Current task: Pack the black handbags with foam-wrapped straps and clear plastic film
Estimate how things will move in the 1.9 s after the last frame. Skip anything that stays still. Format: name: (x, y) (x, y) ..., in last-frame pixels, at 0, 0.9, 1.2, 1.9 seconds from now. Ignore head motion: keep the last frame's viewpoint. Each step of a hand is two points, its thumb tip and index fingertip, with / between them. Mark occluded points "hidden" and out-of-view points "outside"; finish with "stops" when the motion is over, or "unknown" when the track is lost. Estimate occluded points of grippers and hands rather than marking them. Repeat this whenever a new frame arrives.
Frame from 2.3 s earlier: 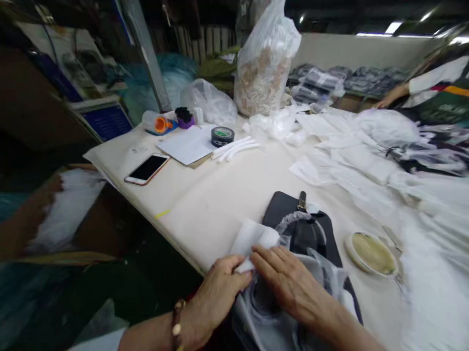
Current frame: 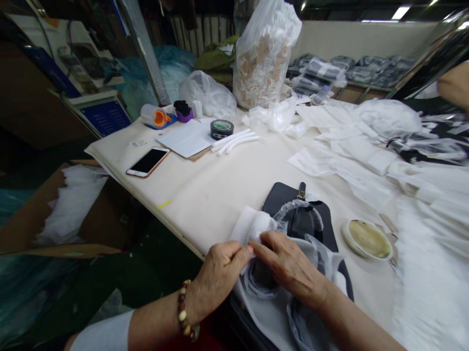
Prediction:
left hand: (248, 242)/(239, 266) (254, 269)/(243, 259) (249, 263)/(241, 258) (245, 257)/(244, 255)

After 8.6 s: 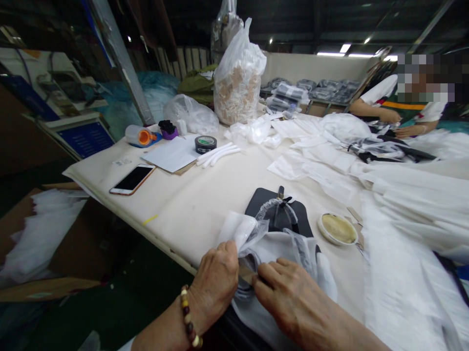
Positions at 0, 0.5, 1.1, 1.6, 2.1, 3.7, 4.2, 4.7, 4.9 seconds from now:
black handbag with foam-wrapped straps: (276, 258) (274, 255) (269, 247) (261, 239) (258, 240) (258, 242) (262, 240) (266, 239) (265, 249)
small white paper strip with brown backing: (247, 276) hidden hidden hidden (215, 247) hidden hidden hidden hidden
left hand: (225, 259)/(233, 262) (227, 262)/(236, 265) (226, 269)/(242, 259) (222, 269)/(233, 250) (223, 266)/(231, 274) (227, 265)/(232, 273) unknown
right hand: (261, 297)/(260, 305) (245, 277)/(244, 286) (239, 270)/(236, 275) (236, 270)/(232, 271) (236, 270)/(229, 269) (217, 250)/(222, 254) unknown

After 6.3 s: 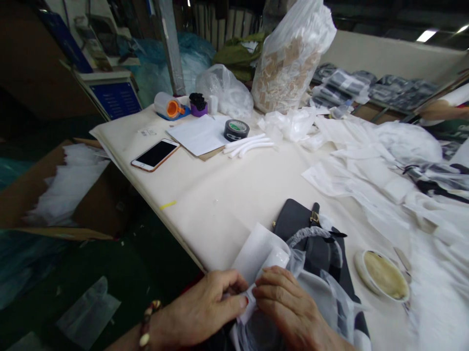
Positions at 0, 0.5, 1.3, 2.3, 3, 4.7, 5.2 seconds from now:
black handbag with foam-wrapped straps: (302, 285) (300, 282) (298, 289) (293, 288) (297, 291) hidden hidden
small white paper strip with brown backing: (247, 305) (245, 308) (243, 320) (251, 300) (248, 301) hidden hidden
left hand: (244, 300)/(248, 298) (254, 304)/(252, 294) (253, 326)/(251, 303) (247, 309)/(240, 322) (248, 313)/(247, 322) unknown
right hand: (269, 319)/(251, 310) (268, 310)/(256, 308) (269, 327)/(256, 326) (253, 308)/(259, 307) (254, 309)/(256, 310) unknown

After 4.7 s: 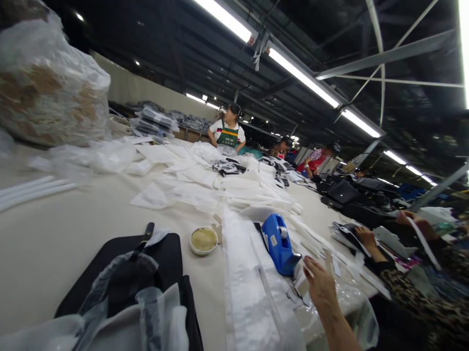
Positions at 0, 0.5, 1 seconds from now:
right hand: (302, 255)/(303, 258) (295, 266)/(298, 276) outside

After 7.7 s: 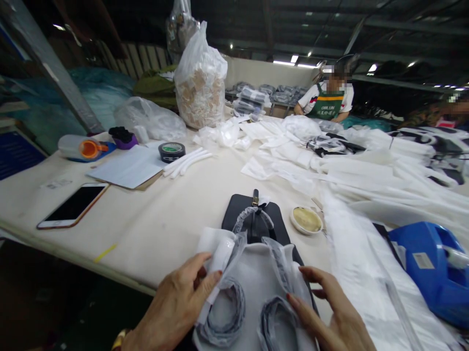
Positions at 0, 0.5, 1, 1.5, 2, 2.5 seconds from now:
black handbag with foam-wrapped straps: (253, 273) (253, 264) (256, 260) (258, 259) (262, 259) (263, 264)
left hand: (214, 269)/(214, 262) (221, 234)/(226, 230) (227, 238)/(231, 237) (231, 242)/(238, 248) (255, 237)/(262, 236) (267, 251)/(260, 249)
right hand: (297, 288)/(299, 269) (285, 251)/(282, 248) (289, 249)/(288, 254) (284, 254)/(291, 259) (288, 251)/(297, 266) (299, 258)/(306, 275)

